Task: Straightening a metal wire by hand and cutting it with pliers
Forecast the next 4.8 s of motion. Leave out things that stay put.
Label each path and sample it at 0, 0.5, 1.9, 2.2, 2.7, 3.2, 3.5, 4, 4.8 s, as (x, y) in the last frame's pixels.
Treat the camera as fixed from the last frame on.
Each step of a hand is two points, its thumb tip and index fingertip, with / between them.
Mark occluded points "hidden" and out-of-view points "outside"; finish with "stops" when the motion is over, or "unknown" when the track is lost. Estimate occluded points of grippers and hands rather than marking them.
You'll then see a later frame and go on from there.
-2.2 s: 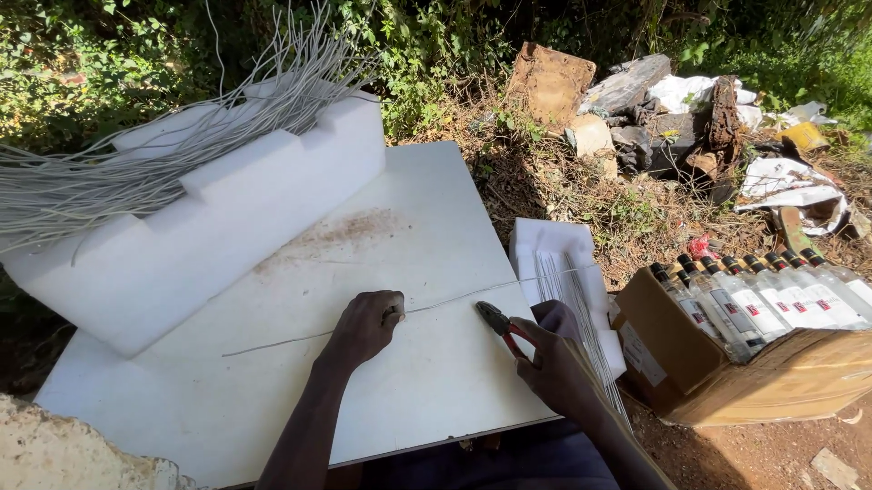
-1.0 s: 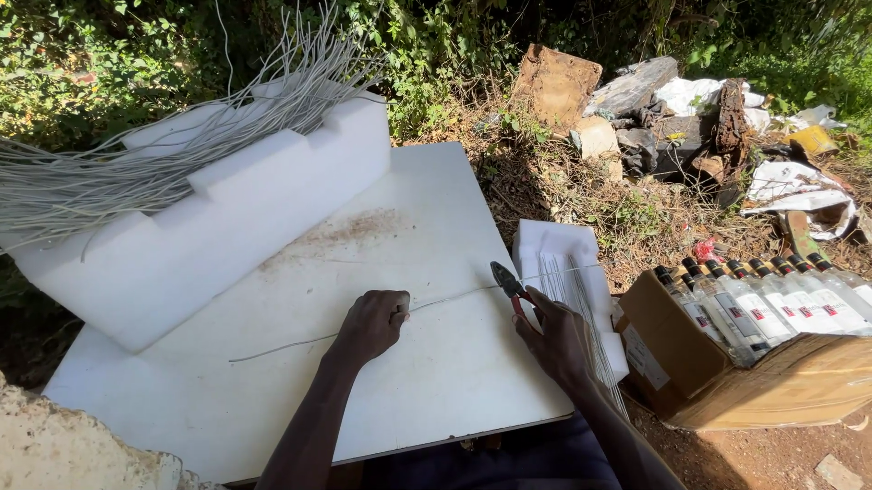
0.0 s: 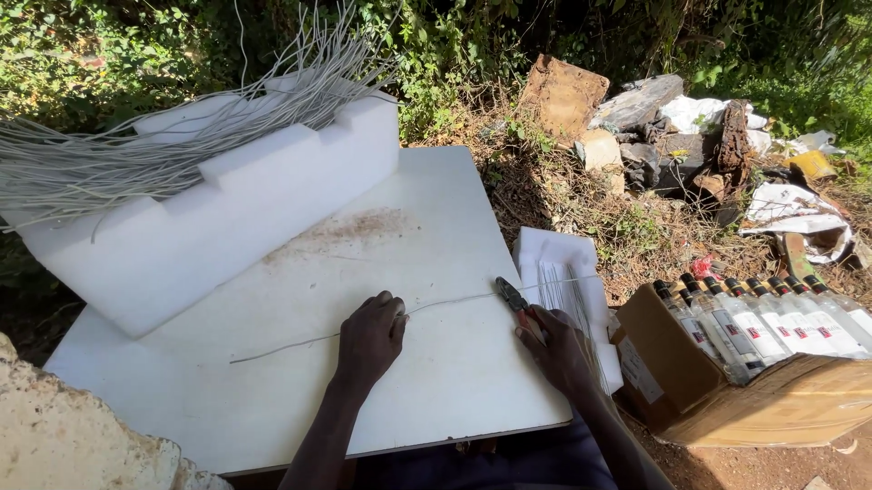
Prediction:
long thin metal wire: (422, 306) (420, 308) (448, 315) (464, 313) (477, 312) (485, 314) (487, 310) (500, 311) (501, 314)
red-handled pliers: (519, 305) (518, 306) (528, 312) (540, 308) (539, 314) (532, 312) (530, 317) (543, 309) (541, 305)
left hand: (402, 317)/(400, 318) (385, 326)/(390, 324) (407, 329)/(411, 335) (424, 326)/(430, 329) (443, 323)/(448, 324) (453, 323)/(458, 328) (451, 323)/(457, 328) (466, 321)/(475, 326) (459, 324)/(466, 332)
right hand: (517, 327)/(527, 311) (518, 329)/(528, 307) (527, 332)/(532, 307) (535, 329)/(541, 309) (541, 334)/(550, 311) (532, 334)/(536, 309) (530, 337)/(533, 318) (544, 335)/(552, 313) (537, 335)/(545, 310)

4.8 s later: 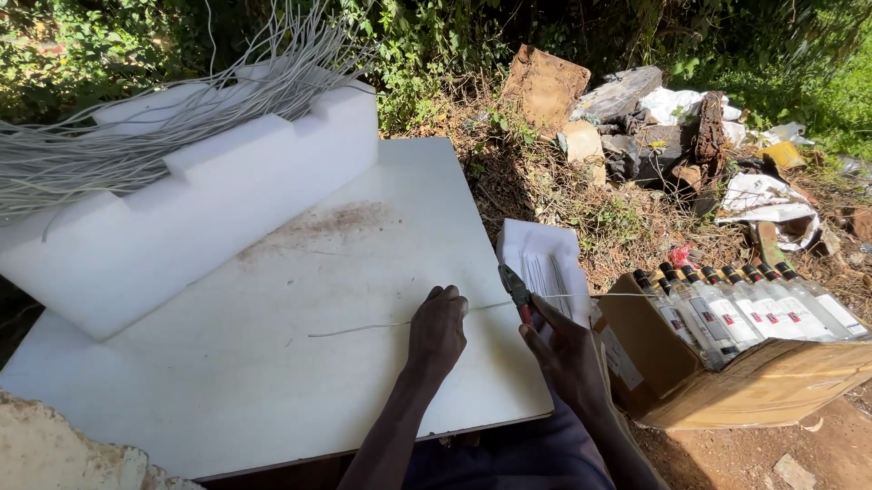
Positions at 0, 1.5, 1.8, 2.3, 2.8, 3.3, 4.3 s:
long thin metal wire: (482, 306) (431, 315) (430, 314) (417, 314) (418, 309) (430, 313) (432, 312)
red-handled pliers: (522, 297) (561, 327) (550, 315) (508, 305) (513, 303) (496, 313) (490, 287)
left hand: (441, 317)/(447, 325) (407, 319)/(410, 328) (402, 321)/(407, 331) (399, 322)/(398, 331) (394, 323)/(391, 332) (418, 318)/(413, 326) (412, 322)/(421, 323)
right hand: (518, 327)/(527, 302) (571, 351)/(564, 336) (550, 349)/(555, 319) (512, 331)/(518, 298) (514, 339)/(517, 304) (498, 339)/(502, 309) (505, 327)/(501, 288)

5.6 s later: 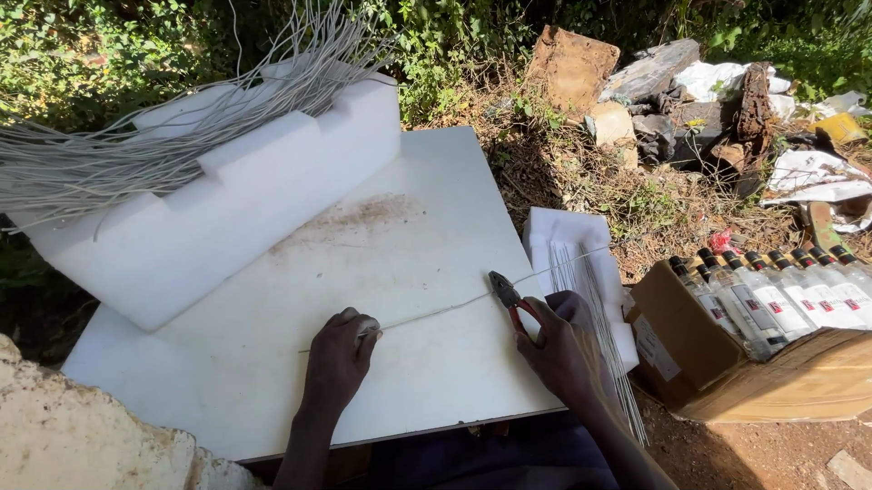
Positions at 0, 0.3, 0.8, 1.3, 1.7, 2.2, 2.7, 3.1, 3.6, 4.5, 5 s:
long thin metal wire: (459, 305) (462, 300) (465, 300) (466, 296) (465, 297) (470, 293) (469, 286) (471, 286) (500, 303) (501, 306) (488, 309)
red-handled pliers: (514, 301) (517, 297) (494, 296) (512, 301) (507, 300) (503, 310) (502, 322) (490, 338) (535, 296) (551, 305) (541, 320)
left hand: (376, 331)/(376, 336) (378, 333)/(382, 340) (373, 341)/(380, 346) (372, 338)/(373, 347) (374, 339)/(382, 355) (388, 340)/(381, 353) (387, 333)/(381, 354) (396, 334)/(394, 350) (450, 327)/(446, 343) (447, 332)/(439, 345) (431, 342)/(416, 358)
right hand: (519, 339)/(519, 305) (522, 336)/(523, 302) (511, 341)/(508, 296) (515, 338)/(516, 306) (514, 338)/(514, 304) (511, 345)/(518, 307) (518, 344)/(517, 328) (494, 367)/(512, 334) (536, 329)/(541, 301) (551, 340)/(562, 306) (541, 344)/(546, 314)

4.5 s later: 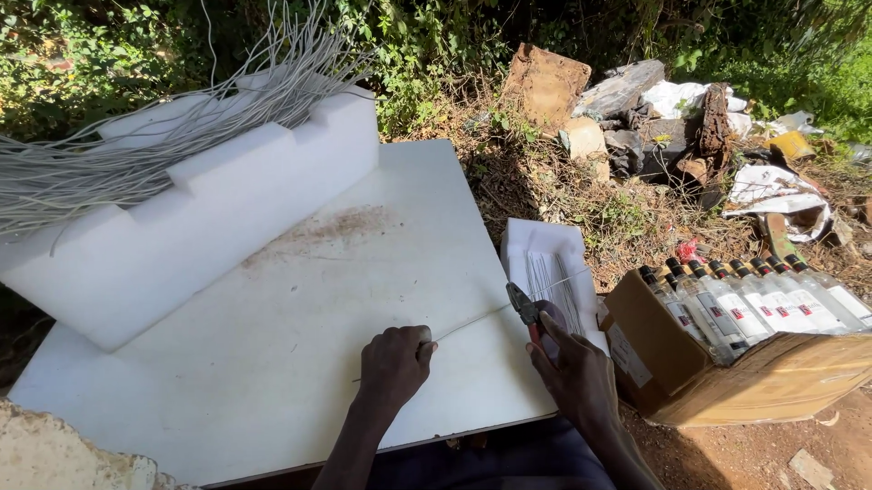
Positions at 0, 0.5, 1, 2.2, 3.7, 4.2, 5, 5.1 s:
long thin metal wire: (481, 317) (469, 320) (114, 260) (301, 355) (301, 359) (299, 354) (302, 364) (297, 362)
red-handled pliers: (530, 316) (521, 330) (502, 359) (498, 353) (532, 314) (525, 296) (523, 319) (520, 318)
left hand: (428, 344)/(420, 357) (412, 354)/(397, 371) (355, 329)/(367, 331) (430, 314)/(442, 321) (397, 330)/(395, 341) stops
right hand: (530, 350)/(540, 316) (521, 354)/(525, 324) (532, 362)/(524, 362) (506, 375)/(511, 364) (543, 326)/(533, 316) (541, 322)/(532, 291) (535, 327)/(525, 309) (533, 328)/(525, 313)

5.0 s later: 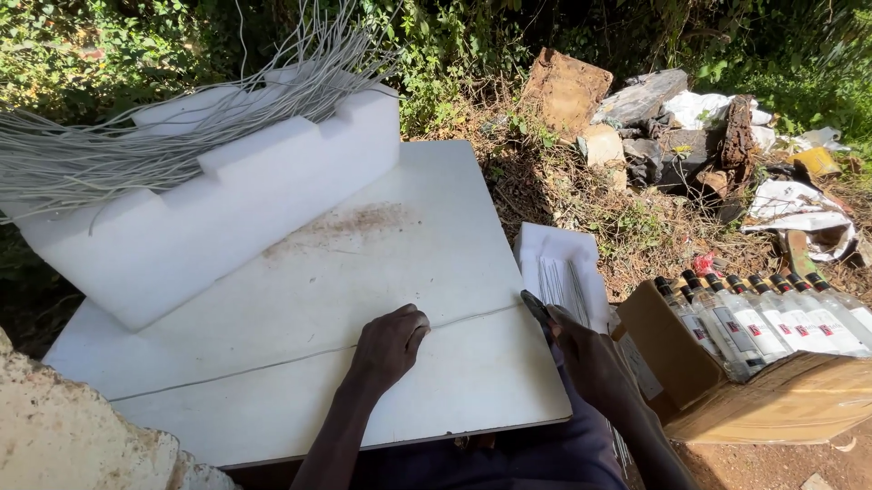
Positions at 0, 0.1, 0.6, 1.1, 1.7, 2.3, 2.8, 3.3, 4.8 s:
long thin metal wire: (322, 353) (317, 350) (323, 352) (315, 335) (298, 336) (311, 340) (321, 348) (330, 346) (330, 347)
red-handled pliers: (545, 320) (542, 318) (549, 331) (539, 329) (529, 311) (534, 318) (539, 309) (533, 323) (525, 322)
left hand: (422, 326)/(418, 335) (421, 325)/(418, 334) (426, 326)/(423, 335) (430, 328)/(431, 336) (419, 325)/(419, 332) (426, 322)/(423, 332) (439, 319)/(434, 331) (441, 319)/(437, 327) (444, 317)/(440, 325)
right hand: (557, 328)/(547, 310) (556, 329)/(546, 314) (566, 344)/(557, 328) (554, 342)/(545, 329) (548, 337)/(533, 313) (550, 334)/(537, 325) (554, 336)/(546, 305) (551, 341)/(535, 314) (548, 337)/(528, 317)

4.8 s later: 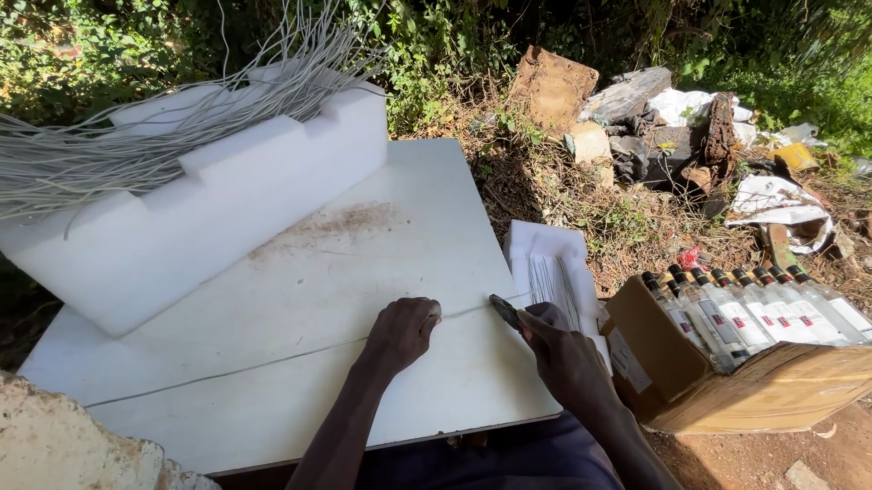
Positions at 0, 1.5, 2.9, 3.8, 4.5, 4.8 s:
long thin metal wire: (320, 350) (317, 348) (312, 354) (313, 347) (329, 330) (347, 326)
red-handled pliers: (515, 320) (497, 315) (528, 305) (541, 296) (529, 319) (521, 326)
left hand: (435, 317)/(431, 325) (418, 321)/(421, 327) (431, 321)/(430, 318) (424, 324)/(424, 327) (426, 316)/(421, 320) (422, 317)/(423, 308)
right hand: (538, 335)/(518, 315) (516, 333)/(505, 318) (546, 321)/(532, 302) (563, 318)/(552, 294) (551, 338)/(540, 316) (541, 340)/(529, 322)

